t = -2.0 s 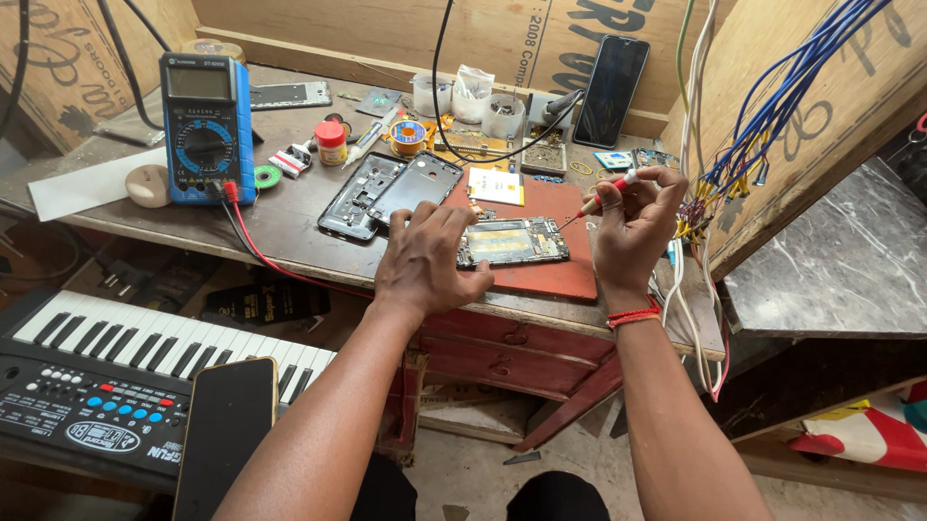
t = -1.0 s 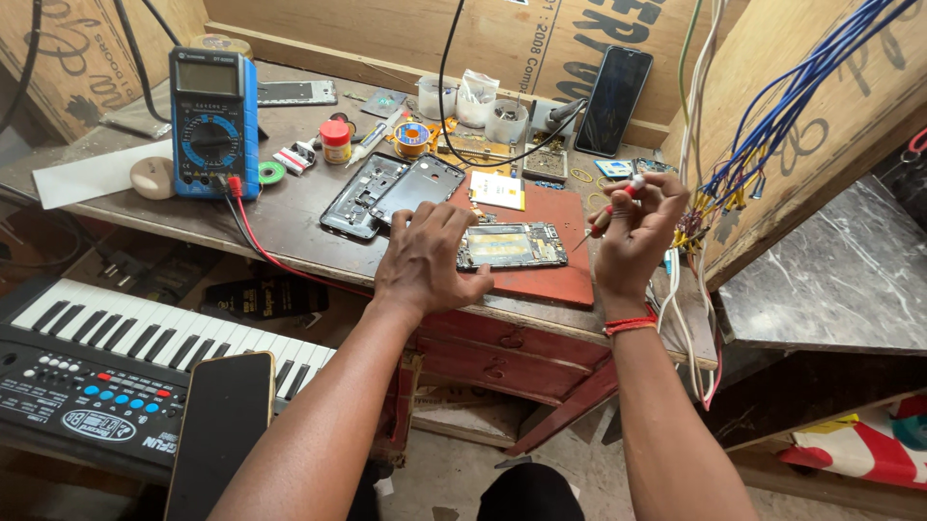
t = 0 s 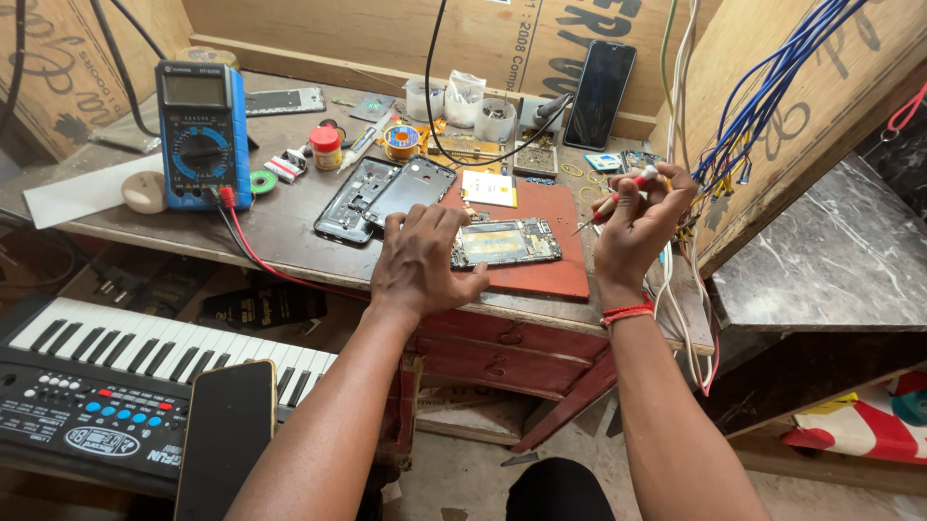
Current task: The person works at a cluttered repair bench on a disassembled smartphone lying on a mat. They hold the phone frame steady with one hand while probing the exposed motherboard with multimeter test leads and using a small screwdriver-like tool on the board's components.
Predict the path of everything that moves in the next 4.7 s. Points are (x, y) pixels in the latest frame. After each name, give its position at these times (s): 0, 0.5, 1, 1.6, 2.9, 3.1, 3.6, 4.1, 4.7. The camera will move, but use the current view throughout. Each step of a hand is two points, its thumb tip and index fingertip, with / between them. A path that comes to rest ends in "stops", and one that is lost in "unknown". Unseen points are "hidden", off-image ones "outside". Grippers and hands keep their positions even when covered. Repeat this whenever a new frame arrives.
small red and white screwdriver: (614, 200) (594, 203) (591, 202) (604, 203) (565, 217) (560, 217) (554, 227) (559, 229) (568, 228)
right hand: (628, 174)/(652, 166) (597, 180)/(622, 167) (592, 180)/(618, 166) (619, 179)/(631, 161) (573, 221)/(570, 218) (567, 228)/(560, 226) (562, 234)/(556, 231) (563, 236)/(556, 225) (569, 238)/(557, 230)

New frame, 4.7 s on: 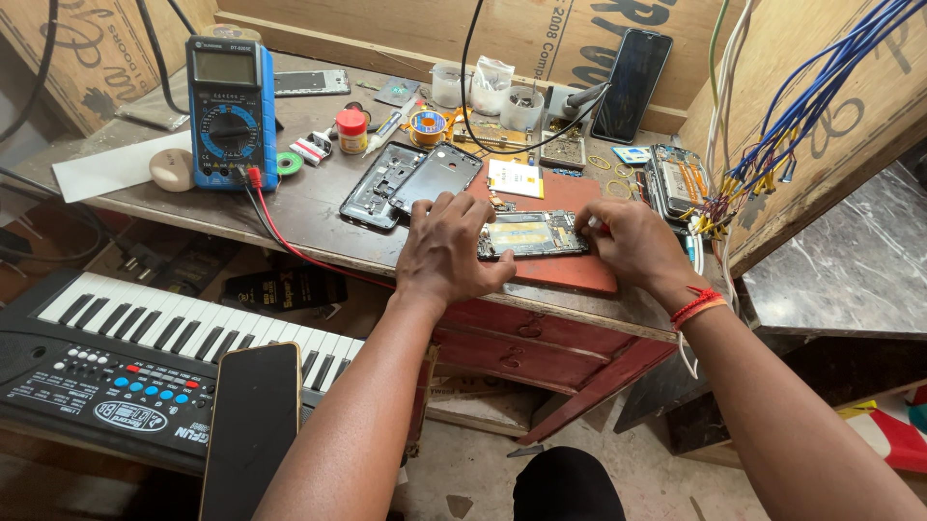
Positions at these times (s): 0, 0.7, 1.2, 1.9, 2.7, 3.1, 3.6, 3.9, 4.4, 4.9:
small red and white screwdriver: (592, 223) (595, 224) (592, 219) (612, 221) (605, 226) (605, 227) (603, 235) (619, 212) (643, 185) (613, 219)
right hand: (593, 233)/(581, 224) (588, 231)/(582, 224) (587, 226)/(585, 221) (594, 226)/(589, 216) (597, 231)/(583, 221) (597, 231)/(581, 220) (596, 234)/(582, 226) (614, 218)/(601, 195) (637, 172)/(634, 146) (604, 225)/(597, 214)

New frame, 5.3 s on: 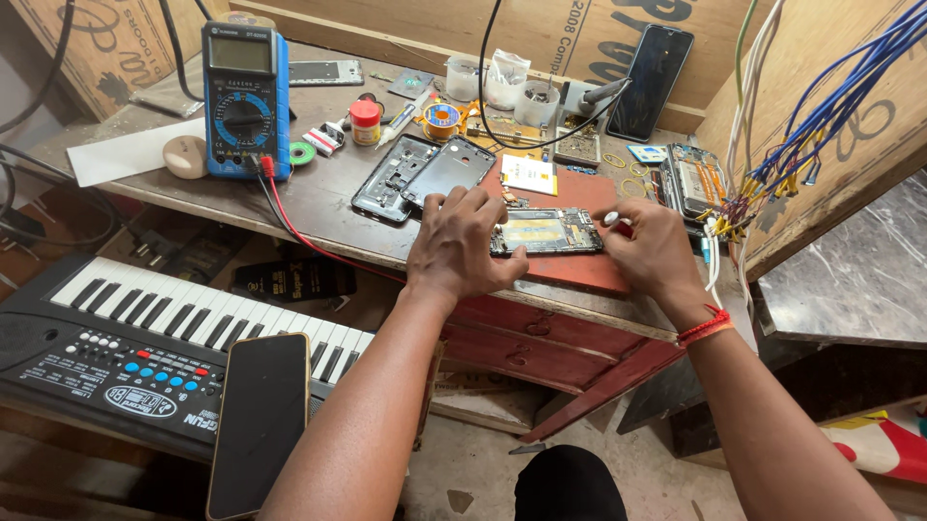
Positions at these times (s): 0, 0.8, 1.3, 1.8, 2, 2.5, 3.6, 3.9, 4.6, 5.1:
small red and white screwdriver: (620, 223) (619, 230) (622, 228) (617, 232) (617, 232) (620, 229) (618, 228) (618, 228) (650, 188) (652, 191)
right hand: (608, 230)/(598, 214) (608, 233)/(597, 224) (612, 232)/(598, 220) (610, 235)/(594, 225) (610, 236)/(594, 226) (613, 235)/(596, 223) (608, 233)/(593, 222) (610, 233)/(595, 222) (641, 188)/(630, 179) (666, 172)/(669, 176)

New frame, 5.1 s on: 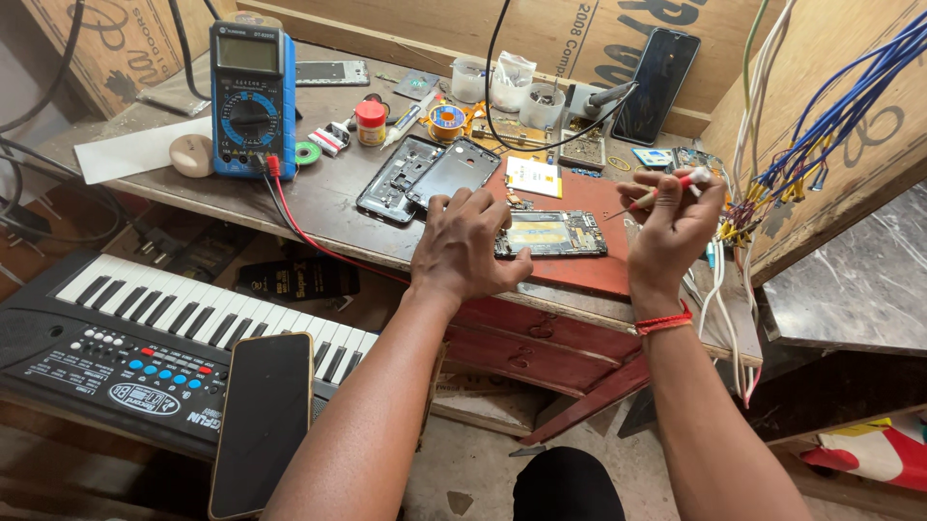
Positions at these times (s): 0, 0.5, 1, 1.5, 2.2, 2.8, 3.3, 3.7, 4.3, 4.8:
right hand: (669, 176)/(672, 180) (652, 174)/(657, 182) stops

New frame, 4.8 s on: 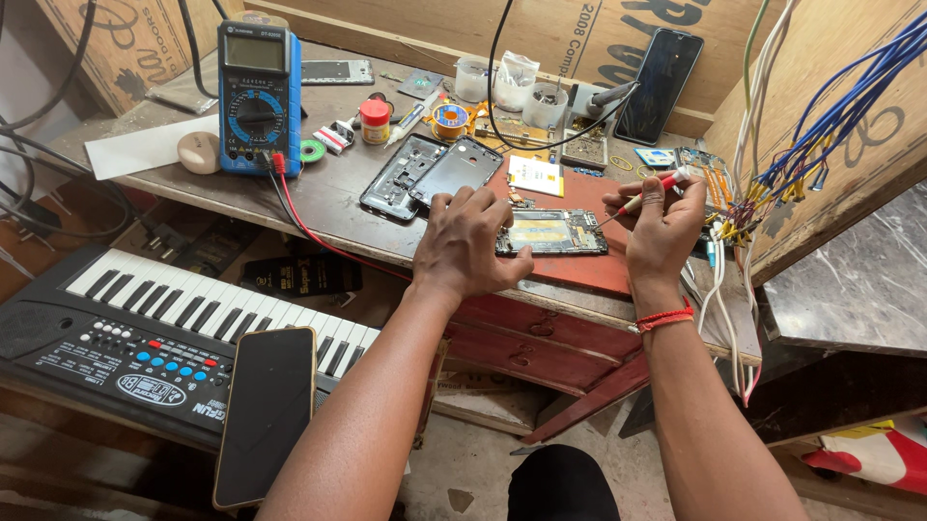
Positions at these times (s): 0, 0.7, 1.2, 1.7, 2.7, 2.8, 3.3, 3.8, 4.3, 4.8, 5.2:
small red and white screwdriver: (640, 198) (642, 201) (662, 179) (617, 212) (627, 215) (627, 218) (622, 223) (619, 226) (647, 183) (639, 189) (637, 190)
right hand: (654, 173)/(658, 182) (660, 176)/(658, 183) (657, 172)/(656, 174) (597, 224)/(604, 223) (610, 223)/(615, 219) (608, 225)/(613, 216) (608, 229)/(609, 218) (603, 230)/(605, 218) (648, 184)/(642, 173) (649, 177)/(681, 156) (644, 180)/(674, 157)

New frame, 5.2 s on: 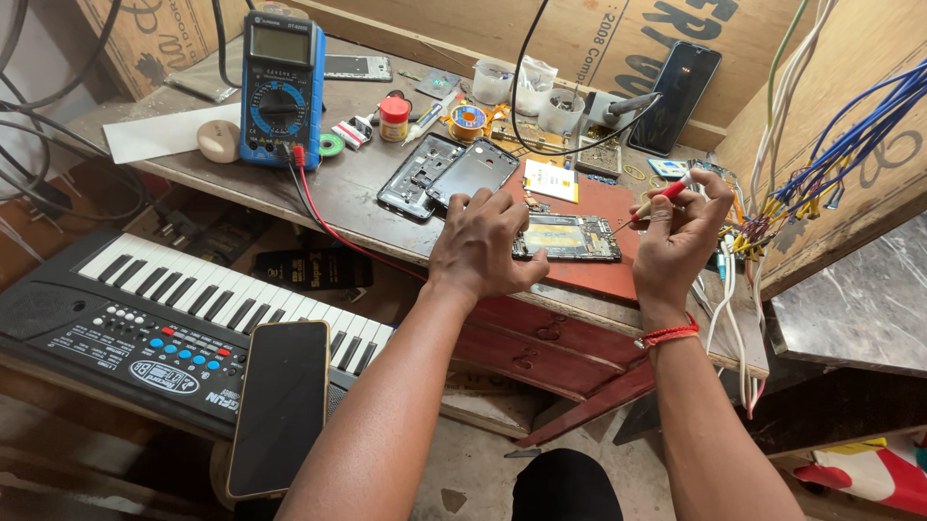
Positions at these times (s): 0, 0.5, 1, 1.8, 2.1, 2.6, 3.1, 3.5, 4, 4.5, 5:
small red and white screwdriver: (652, 203) (653, 203) (644, 203) (646, 205) (644, 204) (637, 203) (631, 204) (632, 201) (636, 201) (702, 219) (639, 207)
right hand: (659, 193)/(690, 173) (661, 193)/(691, 172) (651, 196)/(676, 172) (641, 197)/(673, 178) (638, 199)/(672, 179) (635, 202)/(662, 181) (629, 203)/(657, 175) (625, 202)/(654, 174) (630, 201)/(664, 169) (677, 198)/(686, 185) (626, 213)/(627, 207)

